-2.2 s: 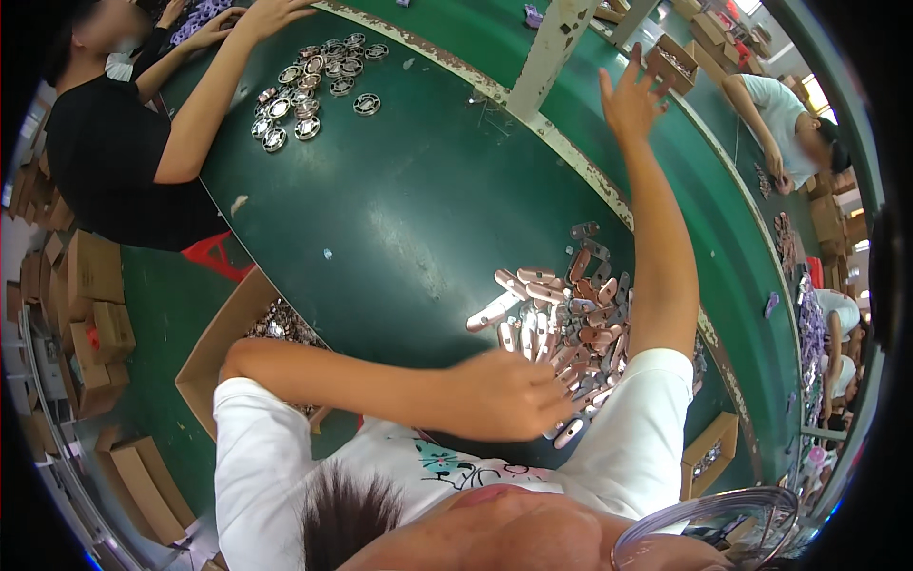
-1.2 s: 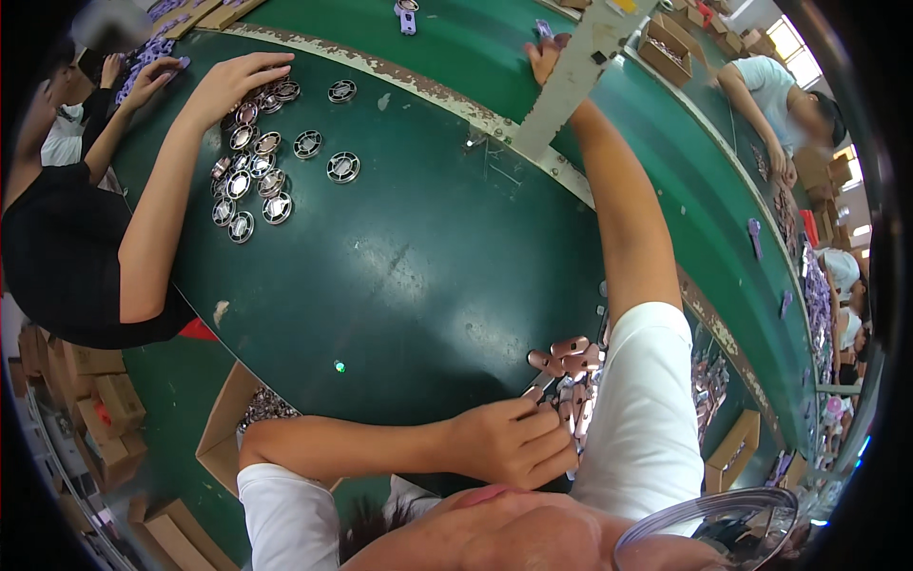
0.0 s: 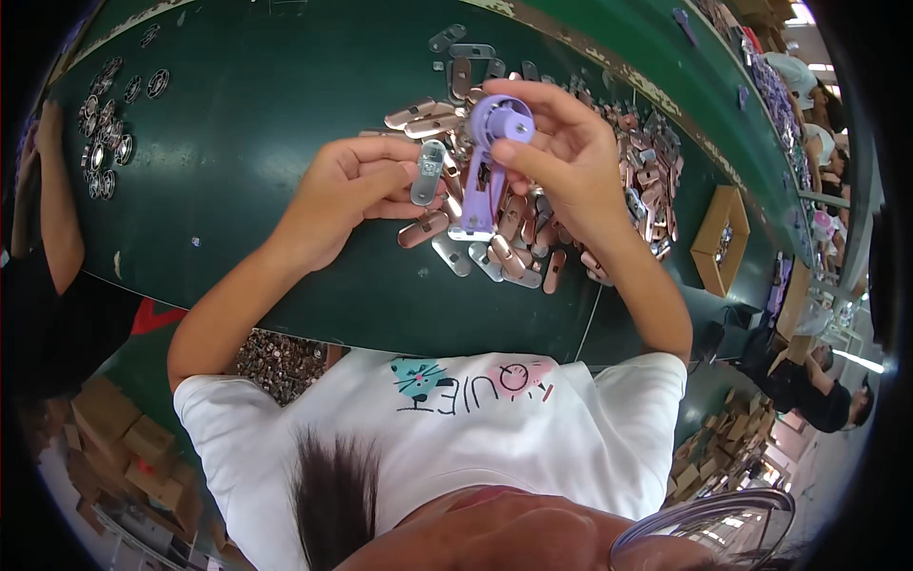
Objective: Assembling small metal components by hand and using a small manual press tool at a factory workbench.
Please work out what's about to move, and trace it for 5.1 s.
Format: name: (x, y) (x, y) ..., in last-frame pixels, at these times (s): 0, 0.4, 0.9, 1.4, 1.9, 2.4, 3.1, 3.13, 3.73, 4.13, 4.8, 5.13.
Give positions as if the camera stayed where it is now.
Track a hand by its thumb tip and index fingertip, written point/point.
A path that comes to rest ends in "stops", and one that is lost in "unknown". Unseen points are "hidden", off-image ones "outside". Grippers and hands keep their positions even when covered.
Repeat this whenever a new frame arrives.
purple mini fan housing: (488, 160) (464, 165) (463, 168) (459, 175) (457, 169) (452, 179) (471, 167) (473, 167) outside (435, 143) (445, 220) (434, 224)
left hand: (409, 167)/(428, 159) (424, 188)/(446, 186) (432, 193)/(448, 193) (432, 195)/(445, 197) (431, 197)/(441, 183) (431, 207)/(431, 197) (441, 239)/(437, 226) (444, 242)/(439, 230) (425, 188)/(427, 133) (432, 201)/(409, 113) (423, 242)/(412, 198) (413, 239)/(405, 190)
right hand: (495, 150)/(494, 92) (459, 162)/(468, 107) (455, 164)/(464, 109) (454, 171)/(462, 114) (460, 176)/(452, 125) (456, 182)/(446, 147) (478, 169)/(479, 136) (478, 169)/(479, 135) outside (454, 161)/(440, 116) (450, 232)/(442, 181) (453, 247)/(447, 191)

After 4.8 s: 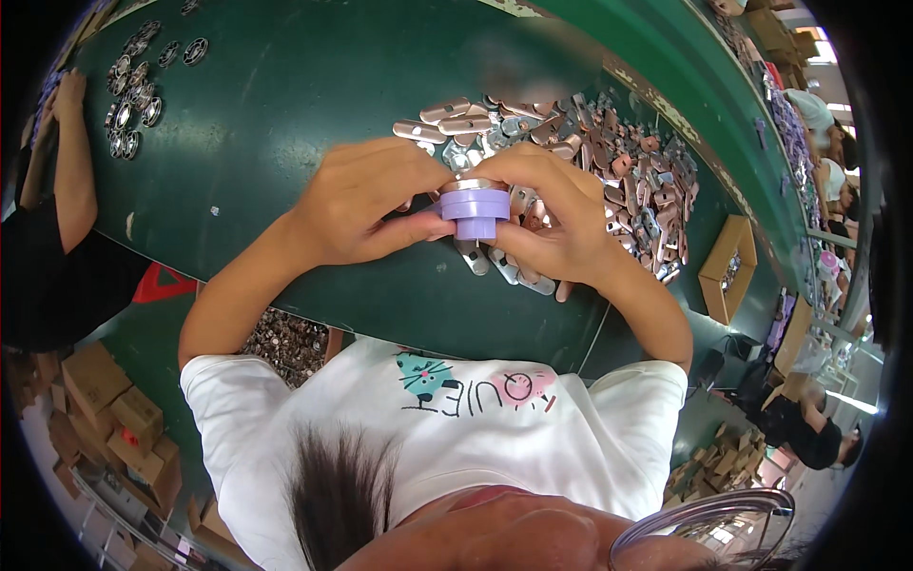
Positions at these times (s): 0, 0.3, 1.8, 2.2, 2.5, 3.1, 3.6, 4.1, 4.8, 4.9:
purple mini fan housing: (474, 208) (463, 210) (458, 163) (463, 177) (465, 182) (468, 173) (463, 168) (477, 167) (469, 163) (471, 162)
left hand: (447, 229)/(443, 184) (440, 224)/(439, 174) (449, 191)/(439, 131) (444, 195)/(440, 153) (449, 202)/(439, 158) (450, 196)/(438, 151) (447, 189)/(431, 145) (450, 188)/(440, 138) (439, 182)/(432, 138) (441, 182)/(434, 138)
right hand: (475, 223)/(475, 170) (478, 235)/(482, 177) (478, 200)/(464, 146) (475, 205)/(460, 143) (477, 210)/(469, 157) (480, 199)/(473, 155) (480, 196)/(471, 152) (479, 189)/(467, 140) (470, 193)/(476, 135) (476, 185)/(479, 141)

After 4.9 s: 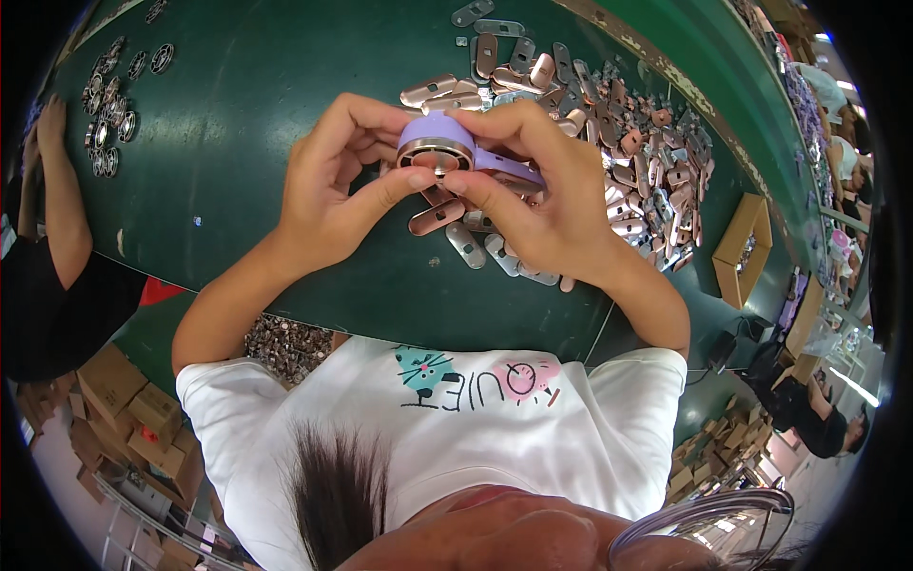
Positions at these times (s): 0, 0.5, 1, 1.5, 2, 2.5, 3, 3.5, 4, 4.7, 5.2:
purple mini fan housing: (454, 153) (447, 147) (459, 178) (461, 206) (459, 222) (456, 219) (460, 191) (457, 194) (423, 185) (318, 264) (331, 296)
rose-gold oblong cover plate: hidden hidden hidden hidden hidden hidden hidden hidden (419, 202) (329, 277) (334, 305)
left hand: (422, 176)/(411, 126) (442, 188)/(418, 139) (434, 203)/(420, 139) (440, 222)/(439, 178) (444, 239)/(444, 197) (430, 236)/(439, 202) (446, 231)/(446, 169) (453, 230)/(457, 194) (446, 210)/(447, 157) (272, 194)/(331, 180) (282, 145)/(358, 139)
right hand: (461, 179)/(461, 128) (430, 195)/(440, 100) (463, 212)/(465, 151) (459, 228)/(455, 164) (469, 252)/(470, 199) (461, 243)/(469, 198) (462, 225)/(472, 164) (417, 201)/(469, 159) (394, 137)/(456, 130) (252, 154)/(307, 195) (260, 217)/(333, 231)

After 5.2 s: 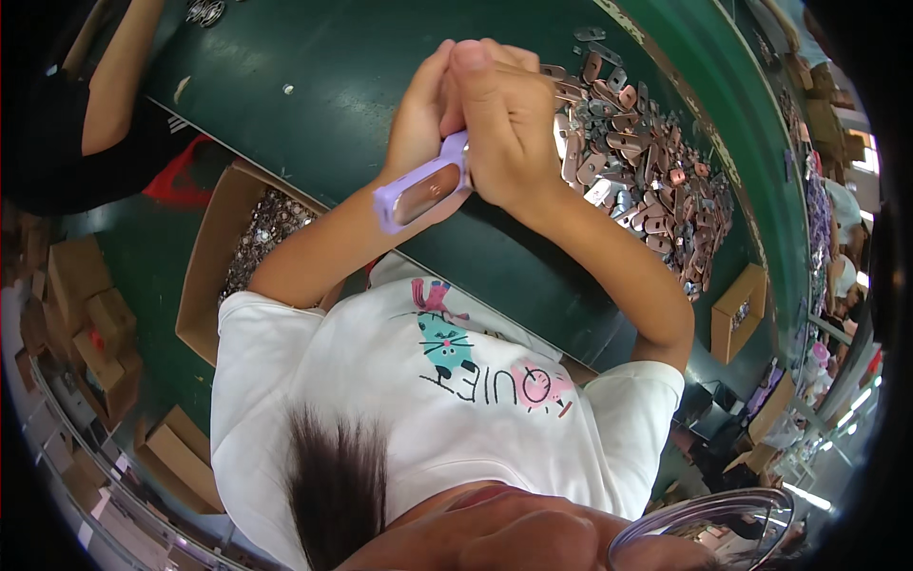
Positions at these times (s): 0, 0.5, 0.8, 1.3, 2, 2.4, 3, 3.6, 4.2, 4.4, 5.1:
purple mini fan housing: (428, 183) (477, 218) (487, 218) (497, 227) (493, 213) (506, 236) (514, 147) (582, 159) (563, 184) (563, 181) (575, 167)
left hand: (443, 44)/(504, 71) (465, 75)/(477, 39) (467, 80)/(486, 48) (484, 89)/(501, 77) (482, 80)/(501, 63) (510, 102)/(531, 87) (527, 34)/outside (545, 180)/(581, 117) (537, 216)/(572, 158) (536, 217)/(571, 156) (559, 211)/(593, 137)
right hand: (450, 60)/(463, 123) (576, 44)/(519, 31) (634, 123)/(568, 45) (607, 52)/(554, 31) (642, 127)/(585, 72) (670, 159)/(612, 107) (530, 149)/(523, 119) (578, 187)/(609, 149) (565, 210)/(588, 177) (562, 207)/(588, 175) (589, 177)/(596, 172)

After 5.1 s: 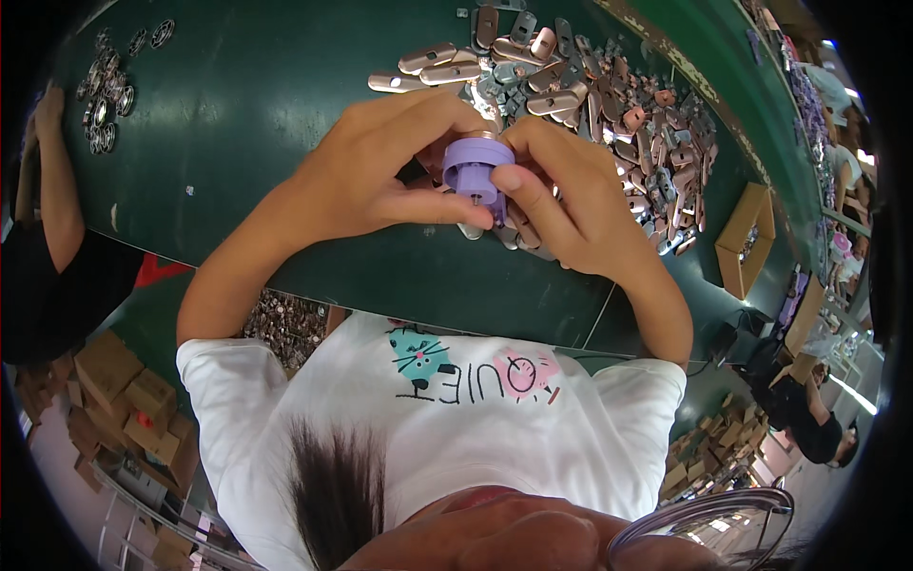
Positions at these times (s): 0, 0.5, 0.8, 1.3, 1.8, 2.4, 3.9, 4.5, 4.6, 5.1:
purple mini fan housing: (478, 173) outside outside hidden hidden hidden hidden hidden hidden hidden
left hand: (474, 231)/(489, 127) (426, 88)/(433, 73) (403, 81)/(423, 40) outside outside/(565, 470) (579, 486)/(605, 415) (620, 450)/(594, 359) (235, 478)/(243, 400) (463, 308)/(477, 263) (508, 247)/(527, 221)
right hand: (495, 181)/(510, 165) outside outside (703, 128)/(707, 113) (712, 183)/(711, 168) (563, 241)/(561, 228) (577, 242)/(579, 236) (598, 246)/(601, 239) (602, 234)/(599, 224) (600, 214)/(596, 198)

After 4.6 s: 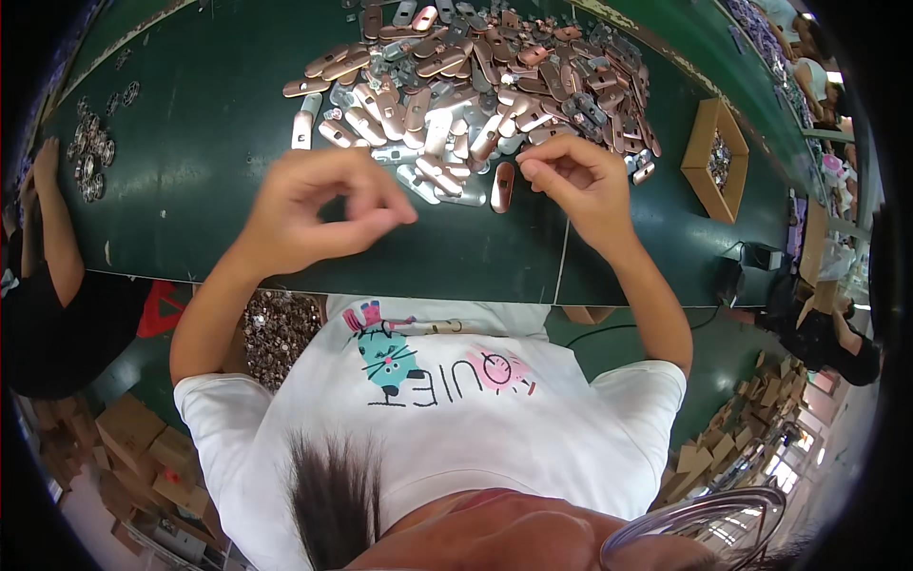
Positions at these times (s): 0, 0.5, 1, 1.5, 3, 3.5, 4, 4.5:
rose-gold oblong cover plate: hidden hidden (431, 116) (457, 145) (441, 152) (442, 136) (437, 120) (415, 110)
purple mini fan housing: hidden hidden hidden hidden hidden outside outside (460, 47)
left hand: (373, 246)/(376, 199) (443, 208)/(450, 176) (409, 127)/(401, 119) (442, 169)/(453, 137) (424, 150)/(446, 139) (424, 127)/(447, 129) (420, 111)/(444, 111) (386, 94)/(417, 103)
right hand: (529, 169)/(524, 161) (517, 147)/(511, 134) (478, 136)/(472, 124) (466, 152)/(471, 142) outside outside outside (426, 20)/outside

